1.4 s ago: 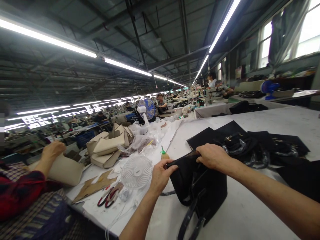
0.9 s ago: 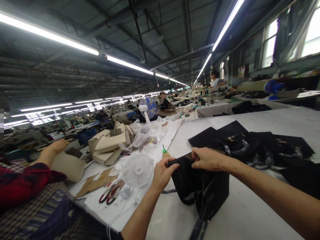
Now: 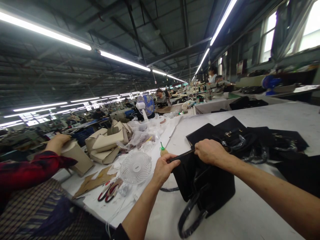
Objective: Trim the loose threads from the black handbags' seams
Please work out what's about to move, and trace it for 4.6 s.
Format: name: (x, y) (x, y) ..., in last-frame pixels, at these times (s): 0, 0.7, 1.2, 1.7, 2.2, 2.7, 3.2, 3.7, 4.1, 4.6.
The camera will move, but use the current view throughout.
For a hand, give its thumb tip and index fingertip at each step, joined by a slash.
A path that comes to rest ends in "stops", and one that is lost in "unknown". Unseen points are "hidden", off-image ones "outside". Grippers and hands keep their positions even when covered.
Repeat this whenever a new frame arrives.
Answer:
black handbag with gold clasp: (205, 181) (205, 181) (206, 180) (207, 181) (206, 182) (206, 180) (208, 185) (207, 183) (211, 183) (212, 184)
left hand: (179, 162)/(178, 159) (179, 160)/(179, 160) (186, 156)/(184, 158) (186, 156)/(185, 159) (187, 157)/(189, 156) (197, 155)/(196, 154) (193, 160)/(195, 159) (200, 152)/(200, 155) (206, 148)/(207, 150) (208, 148)/(208, 150)
right hand: (196, 150)/(199, 153) (195, 151)/(199, 152) (199, 150)/(200, 152) (206, 146)/(206, 148) (204, 145)/(205, 145) (206, 146)/(203, 146) (211, 148)/(211, 150) (209, 145)/(210, 147) (214, 144)/(215, 147) (216, 143)/(216, 147)

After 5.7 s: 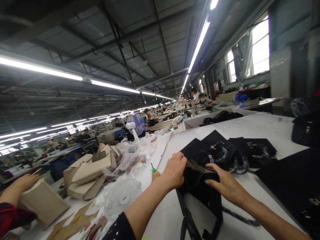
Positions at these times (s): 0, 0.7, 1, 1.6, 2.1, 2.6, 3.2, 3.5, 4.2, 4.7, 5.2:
black handbag with gold clasp: (200, 200) (201, 198) (198, 197) (198, 195) (198, 195) (198, 196) (198, 194) (199, 196) (198, 196) stops
left hand: (181, 177)/(187, 166) (198, 179)/(193, 177) (190, 165)/(187, 166) (189, 159)/(187, 161) (189, 160)/(187, 162) (190, 159)/(188, 162) (190, 160)/(188, 161) (190, 160)/(188, 161) (187, 159)/(187, 161) (186, 159)/(185, 160) (182, 171)/(179, 158)
right hand: (209, 179)/(205, 166) (209, 171)/(209, 166) (210, 167)/(210, 167) (208, 167)/(207, 168) (208, 166)/(208, 167) (205, 163)/(204, 164) (194, 149)/(199, 156) (206, 155)/(203, 150) (197, 161)/(198, 163) (195, 162)/(198, 164) (194, 162)/(199, 163)

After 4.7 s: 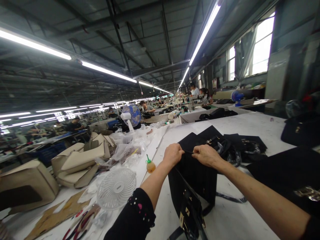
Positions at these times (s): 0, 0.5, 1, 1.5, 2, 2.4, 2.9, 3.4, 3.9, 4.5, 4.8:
left hand: (183, 151)/(182, 153) (179, 163)/(177, 151) (180, 157)/(178, 154) (180, 155)/(179, 154) (179, 154)/(179, 154) (178, 154)/(177, 151) (176, 160)/(177, 157) stops
right hand: (192, 155)/(195, 157) (191, 154)/(195, 156) (192, 153)/(198, 156) (192, 153)/(197, 156) (192, 154)/(196, 156) (187, 152)/(190, 152) (186, 154)/(189, 155) (183, 157)/(181, 155) (182, 156)/(182, 156) (181, 155)/(181, 156) (183, 156)/(180, 154)

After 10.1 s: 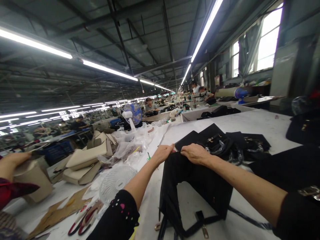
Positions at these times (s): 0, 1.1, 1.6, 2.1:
black handbag with gold clasp: (195, 187) (205, 171) (210, 181) (200, 198)
left hand: (175, 145)/(175, 154) (159, 153)/(160, 150) (176, 188)/(182, 181) (173, 196)/(179, 200)
right hand: (181, 153)/(185, 153) (194, 137)/(194, 137) unknown

